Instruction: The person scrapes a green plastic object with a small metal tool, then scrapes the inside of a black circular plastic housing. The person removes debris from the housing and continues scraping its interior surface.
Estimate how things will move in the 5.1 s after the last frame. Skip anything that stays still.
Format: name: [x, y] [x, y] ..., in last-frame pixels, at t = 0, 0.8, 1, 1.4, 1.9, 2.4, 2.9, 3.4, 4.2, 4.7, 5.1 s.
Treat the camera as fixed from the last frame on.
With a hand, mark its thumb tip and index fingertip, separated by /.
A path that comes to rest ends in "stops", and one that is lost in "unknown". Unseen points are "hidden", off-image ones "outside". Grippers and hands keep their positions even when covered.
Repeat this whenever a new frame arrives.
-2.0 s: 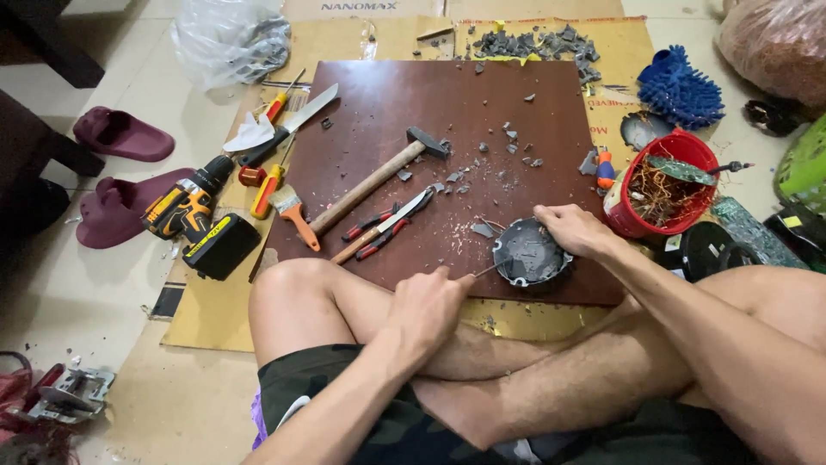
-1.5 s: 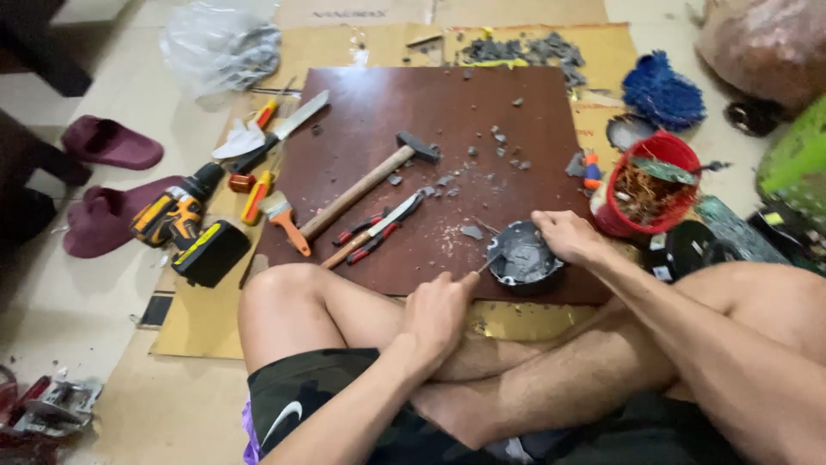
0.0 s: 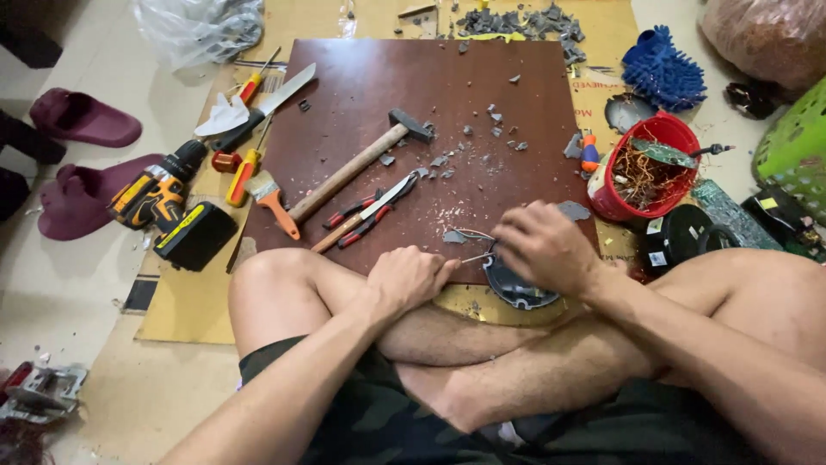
thin metal screwdriver: [470, 260] [474, 270] [475, 270] [476, 283] [483, 294] [470, 281] [471, 280] [491, 306] [502, 283] [499, 279] [508, 284]
left hand: [450, 263]/[433, 276] [450, 275]/[429, 288] [450, 278]/[430, 290] [458, 289]/[439, 311] [463, 302]/[444, 322] [455, 292]/[441, 311] [454, 291]/[438, 312] [479, 326]/[493, 317] [477, 312]/[495, 293] [471, 305]/[492, 289] [492, 308]/[503, 294]
right hand: [500, 243]/[499, 233] [524, 262]/[522, 258] [530, 262]/[531, 262] [526, 272]/[525, 261] [538, 270]/[536, 261] [536, 274]/[535, 266] [551, 175]/[575, 185] [539, 221]/[542, 227] [543, 219]/[535, 232] stops

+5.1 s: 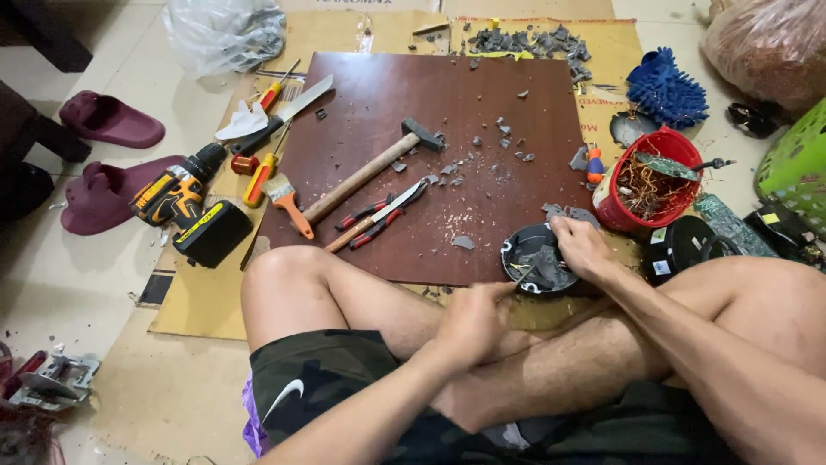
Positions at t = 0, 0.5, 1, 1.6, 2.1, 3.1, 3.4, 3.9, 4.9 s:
black circular plastic housing: [539, 260] [540, 253] [530, 254] [543, 254] [552, 248] [545, 248] [546, 249] [545, 250] [527, 241]
thin metal screwdriver: [520, 279] [537, 273] [486, 263] [502, 273] [489, 252] [533, 264] [528, 262] [538, 272] [509, 273]
left hand: [503, 302]/[515, 289] [524, 289]/[525, 278] [473, 277]/[471, 265] [488, 287]/[486, 281] [479, 276]/[473, 267] [524, 289]/[535, 286] [518, 280]/[527, 285] [516, 291]/[529, 294] [463, 251]/[452, 248]
right hand: [551, 221]/[545, 231] [555, 216]/[550, 227] [527, 287]/[524, 246] [534, 296]/[537, 256] [524, 275]/[538, 255] [573, 246]/[571, 217] [581, 247]/[578, 223] [579, 247]/[571, 219] [545, 210]/[532, 205]

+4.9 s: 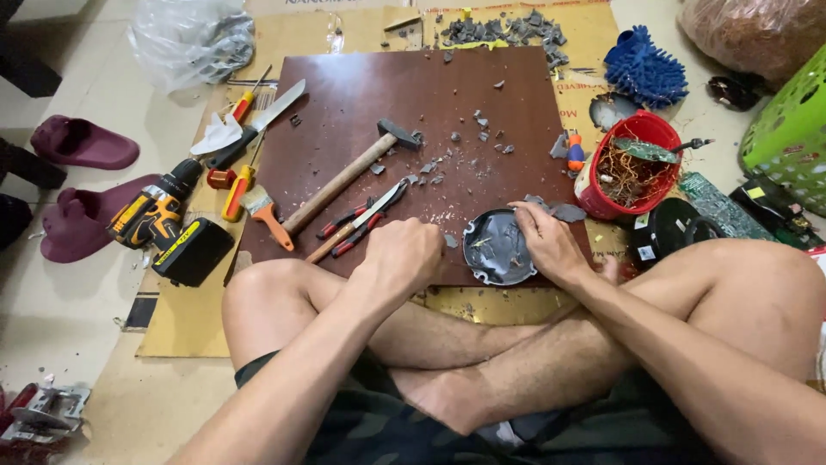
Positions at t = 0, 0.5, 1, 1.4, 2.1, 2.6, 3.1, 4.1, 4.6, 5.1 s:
black circular plastic housing: [499, 247] [501, 251] [504, 249] [511, 226] [509, 235] [503, 243] [508, 246] [504, 248] [505, 242] [496, 243]
thin metal screwdriver: [484, 281] [472, 281] [510, 302] [502, 270] [471, 279] [464, 271] [488, 292] [480, 285] [451, 271] [460, 275]
left hand: [436, 260]/[426, 257] [454, 282]/[446, 296] [492, 312]/[496, 336] [490, 283]/[486, 300] [450, 291]/[444, 297] [445, 275]/[441, 280] [467, 301]/[457, 312] [467, 310]/[469, 322] [437, 291]/[446, 312] [454, 306]/[460, 317]
right hand: [518, 212]/[506, 206] [511, 209]/[501, 210] [520, 205]/[515, 213] [550, 206]/[547, 203] [539, 202]/[527, 201] [522, 209]/[513, 207] [531, 212]/[521, 213] [519, 241]/[524, 223] [487, 260]/[480, 255] [511, 198]/[534, 184]

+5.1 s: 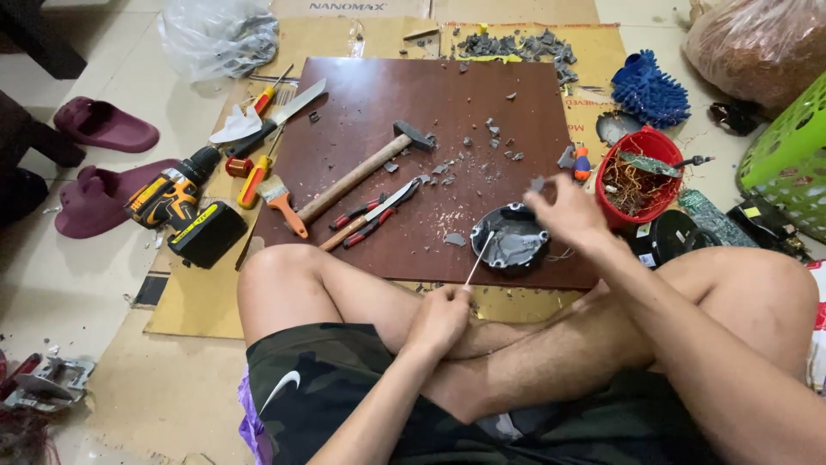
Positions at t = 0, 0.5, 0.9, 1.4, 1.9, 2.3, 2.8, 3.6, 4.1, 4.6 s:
black circular plastic housing: [510, 239] [507, 245] [514, 249] [514, 251] [507, 253] [516, 249] [528, 237] [526, 239] [515, 244] [519, 243]
thin metal screwdriver: [476, 264] [490, 283] [502, 282] [501, 289] [508, 296] [517, 288] [527, 269] [510, 264] [506, 269] [503, 270]
left hand: [470, 292]/[473, 304] [469, 297]/[481, 296] [499, 314]/[498, 302] [487, 299]/[502, 299] [494, 335]/[495, 313] [499, 336]/[501, 309] [514, 319]/[516, 287] [474, 284]/[500, 272] [471, 291]/[491, 279] [476, 289]/[493, 282]
right hand: [527, 196]/[549, 185] [542, 222]/[537, 224] [547, 217]/[545, 224] [556, 225]/[546, 234] [547, 229]/[542, 233] [555, 223]/[549, 231] [570, 211]/[563, 218] [557, 208]/[550, 213] [549, 212]/[539, 217] [556, 213]/[547, 221]

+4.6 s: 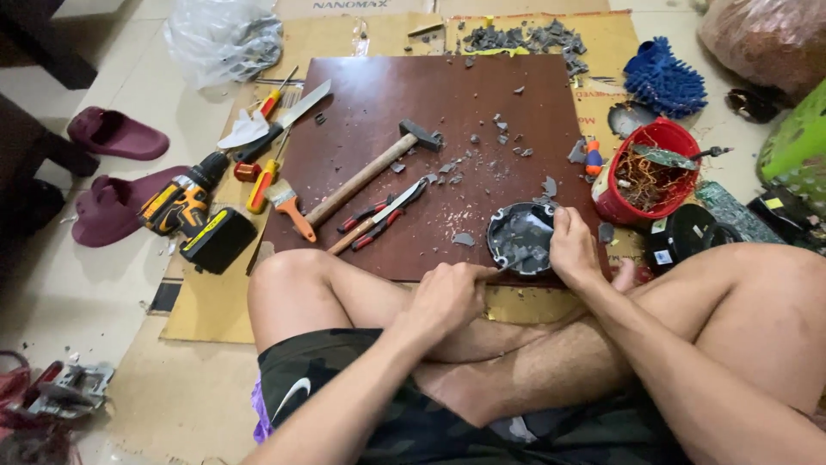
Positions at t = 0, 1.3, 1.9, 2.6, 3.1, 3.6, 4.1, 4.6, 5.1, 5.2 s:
black circular plastic housing: [524, 239] [525, 235] [529, 228] [517, 228] [541, 237] [542, 246] stops
thin metal screwdriver: [507, 267] [493, 264] [486, 256] [494, 263] [538, 266] [516, 271] [528, 272] [523, 265] stops
left hand: [479, 288]/[497, 280] [471, 299]/[487, 277] [469, 291]/[476, 273] [488, 294]/[494, 283] [525, 290]/[529, 273] [502, 295]/[510, 293] [522, 308]/[525, 284] [513, 290]/[518, 277] [500, 293]/[515, 271] [501, 288]/[516, 271]
right hand: [561, 207]/[553, 215] [553, 218]/[561, 221] [552, 220]/[572, 217] [522, 191]/[523, 193] [550, 202]/[549, 206] [566, 216]/[574, 220] [557, 205]/[557, 213] stops

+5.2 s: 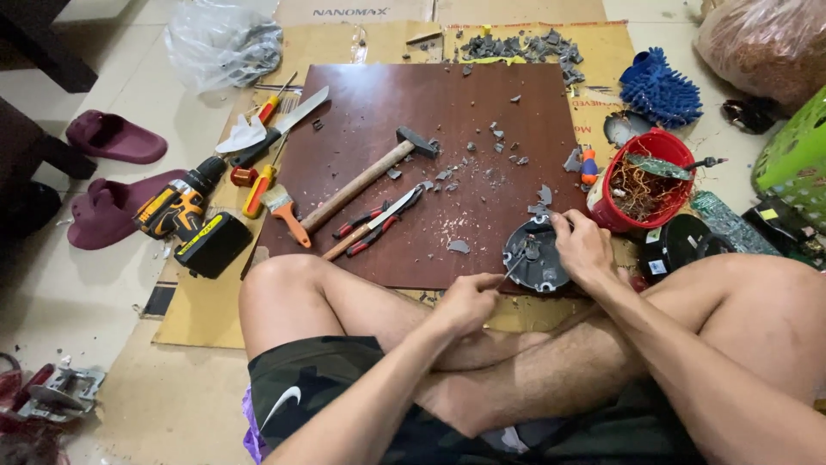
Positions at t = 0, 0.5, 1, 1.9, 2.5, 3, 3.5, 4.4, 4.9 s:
black circular plastic housing: [538, 254] [534, 251] [538, 248] [531, 248] [547, 255] [524, 231] [535, 247] [540, 242] [521, 257]
thin metal screwdriver: [510, 271] [497, 262] [500, 258] [492, 265] [496, 270] [479, 258] [490, 265] [510, 277] [511, 277]
left hand: [493, 297]/[508, 280] [468, 284]/[485, 272] [463, 279]/[479, 267] [463, 287]/[483, 274] [464, 288]/[486, 278] [456, 283]/[477, 269] [459, 289]/[475, 277] [484, 299]/[493, 294] [484, 291]/[475, 299]
right hand: [551, 217]/[549, 224] [547, 217]/[542, 220] [551, 213]/[545, 217] [518, 250]/[525, 236] [524, 264]/[531, 253] [510, 268]/[517, 261] [540, 162]/[557, 133] [569, 206]/[565, 208] [533, 217]/[537, 224]

